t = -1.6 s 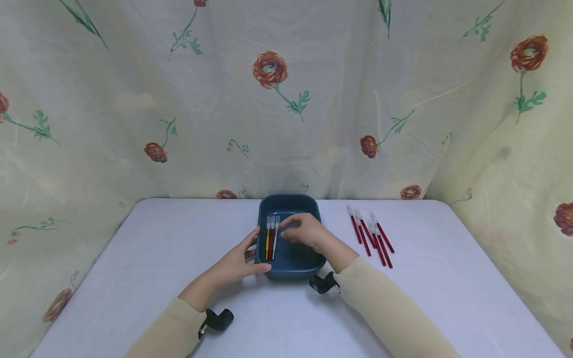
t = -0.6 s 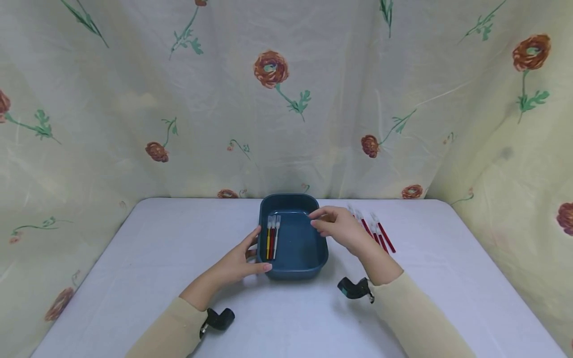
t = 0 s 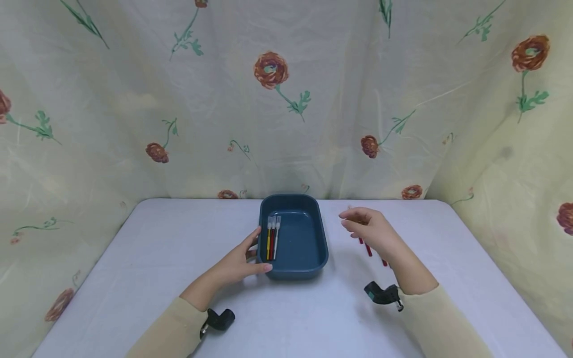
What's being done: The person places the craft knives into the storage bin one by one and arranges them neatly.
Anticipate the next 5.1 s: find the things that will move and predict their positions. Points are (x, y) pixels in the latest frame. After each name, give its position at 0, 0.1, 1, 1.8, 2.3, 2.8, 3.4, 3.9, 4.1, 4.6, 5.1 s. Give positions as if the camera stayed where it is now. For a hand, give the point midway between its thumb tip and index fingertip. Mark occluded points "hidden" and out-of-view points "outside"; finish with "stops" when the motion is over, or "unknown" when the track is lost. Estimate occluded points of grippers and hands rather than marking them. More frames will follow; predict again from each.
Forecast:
red craft knife with clear cap: (384, 234) (384, 234) (384, 234) (384, 233) (387, 233) (390, 235) (392, 233) (388, 228) (382, 226) (366, 220) (345, 215)
right hand: (344, 216) (349, 217) (384, 226) (387, 235) (387, 236) (390, 237) (389, 234) (385, 228) (380, 226) (366, 220) (347, 216)

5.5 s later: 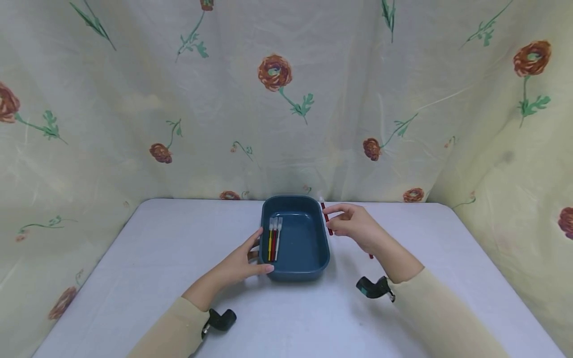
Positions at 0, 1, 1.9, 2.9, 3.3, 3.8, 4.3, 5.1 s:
red craft knife with clear cap: (326, 216) (293, 226) (284, 237) stops
right hand: (330, 215) (298, 225) (290, 232) (291, 234) (297, 227) (307, 224) (323, 223) (356, 225)

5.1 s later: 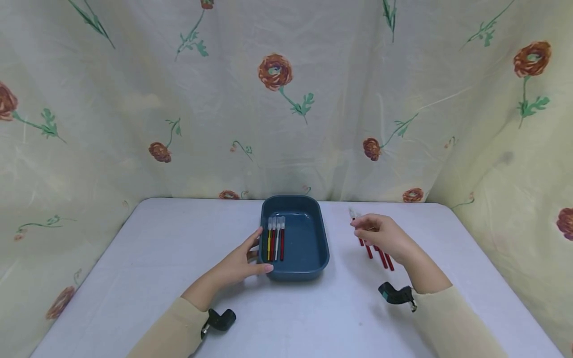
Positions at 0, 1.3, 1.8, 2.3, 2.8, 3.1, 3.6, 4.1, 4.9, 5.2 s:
red craft knife with clear cap: (389, 260) (385, 249) (388, 249) (391, 250) (391, 247) (388, 240) (375, 229) (353, 218) (318, 220) (308, 223)
right hand: (355, 225) (386, 248) (386, 250) (389, 250) (389, 246) (386, 239) (373, 227) (353, 219) (320, 222) (311, 223)

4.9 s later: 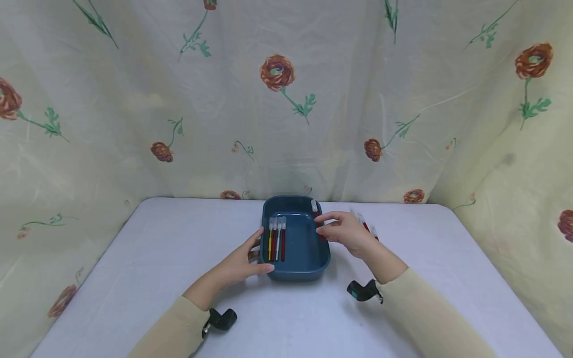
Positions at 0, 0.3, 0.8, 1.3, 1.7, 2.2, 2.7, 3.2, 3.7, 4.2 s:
red craft knife with clear cap: (319, 220) (309, 223) (295, 228) (289, 235) stops
right hand: (321, 222) (312, 223) (300, 226) (294, 232) (294, 234) (293, 239) (297, 229) (313, 224) (329, 224) (346, 226)

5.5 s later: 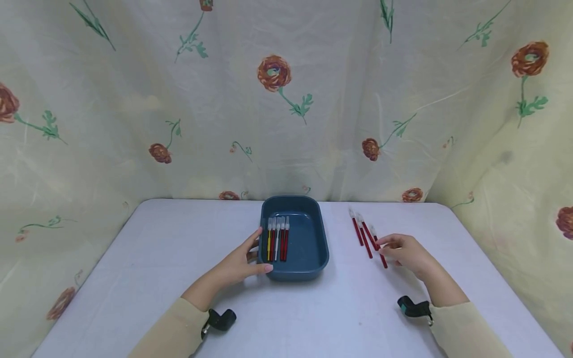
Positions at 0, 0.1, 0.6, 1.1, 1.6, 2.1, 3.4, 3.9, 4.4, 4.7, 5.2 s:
red craft knife with clear cap: (380, 248) (380, 248) (379, 246) (380, 246) (384, 246) (386, 246) (365, 234) (341, 228) (321, 226) (316, 226) (306, 226)
right hand: (379, 244) (379, 245) (379, 247) (380, 248) (382, 249) (383, 249) (362, 232) (342, 229) (325, 229) (321, 228) (309, 227)

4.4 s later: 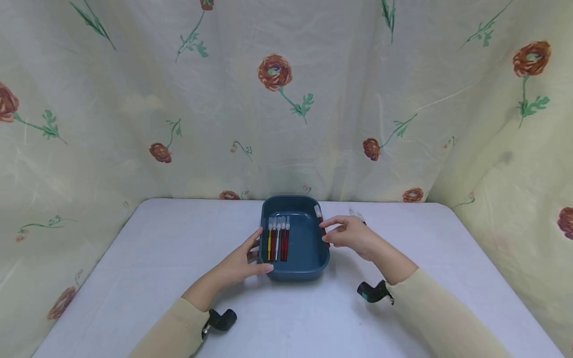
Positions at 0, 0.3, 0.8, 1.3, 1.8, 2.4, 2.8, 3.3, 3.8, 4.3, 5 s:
red craft knife with clear cap: (322, 226) (317, 226) (307, 227) (295, 234) (292, 237) stops
right hand: (326, 229) (322, 228) (310, 227) (299, 231) (297, 233) (295, 237) (296, 236) (306, 225) (329, 220) (354, 223) (372, 229)

